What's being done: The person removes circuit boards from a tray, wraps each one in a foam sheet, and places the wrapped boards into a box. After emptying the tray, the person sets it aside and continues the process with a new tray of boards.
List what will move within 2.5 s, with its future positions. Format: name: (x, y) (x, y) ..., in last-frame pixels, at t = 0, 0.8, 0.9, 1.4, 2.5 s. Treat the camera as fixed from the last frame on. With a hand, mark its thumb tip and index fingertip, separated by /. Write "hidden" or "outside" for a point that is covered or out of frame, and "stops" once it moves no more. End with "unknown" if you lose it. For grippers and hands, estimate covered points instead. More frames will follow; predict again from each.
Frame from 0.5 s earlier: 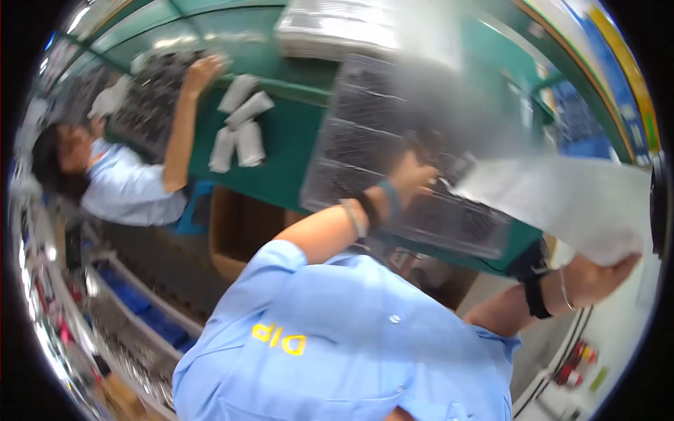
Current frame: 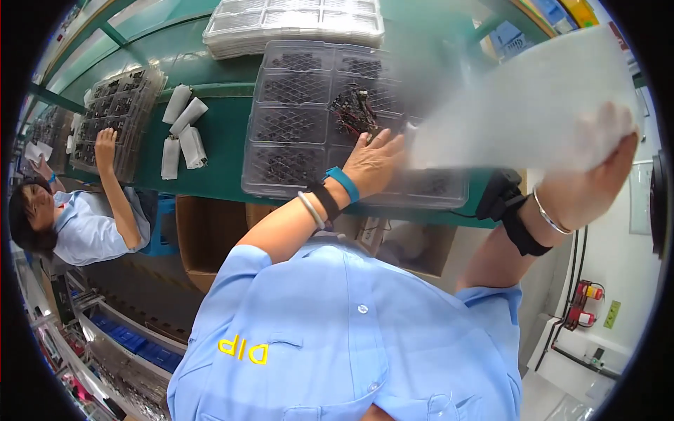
white foam sheet: (527, 111) (480, 218) (468, 240) (438, 281) (443, 263)
left hand: (386, 168)/(406, 149) (351, 183)/(363, 174) (361, 208)/(369, 186) (308, 217)/(318, 209) (150, 139)/(152, 140)
right hand: (617, 131)/(619, 113) (567, 250)/(570, 231) (554, 269)/(554, 247) (486, 301)/(490, 296) (487, 260)/(486, 259)

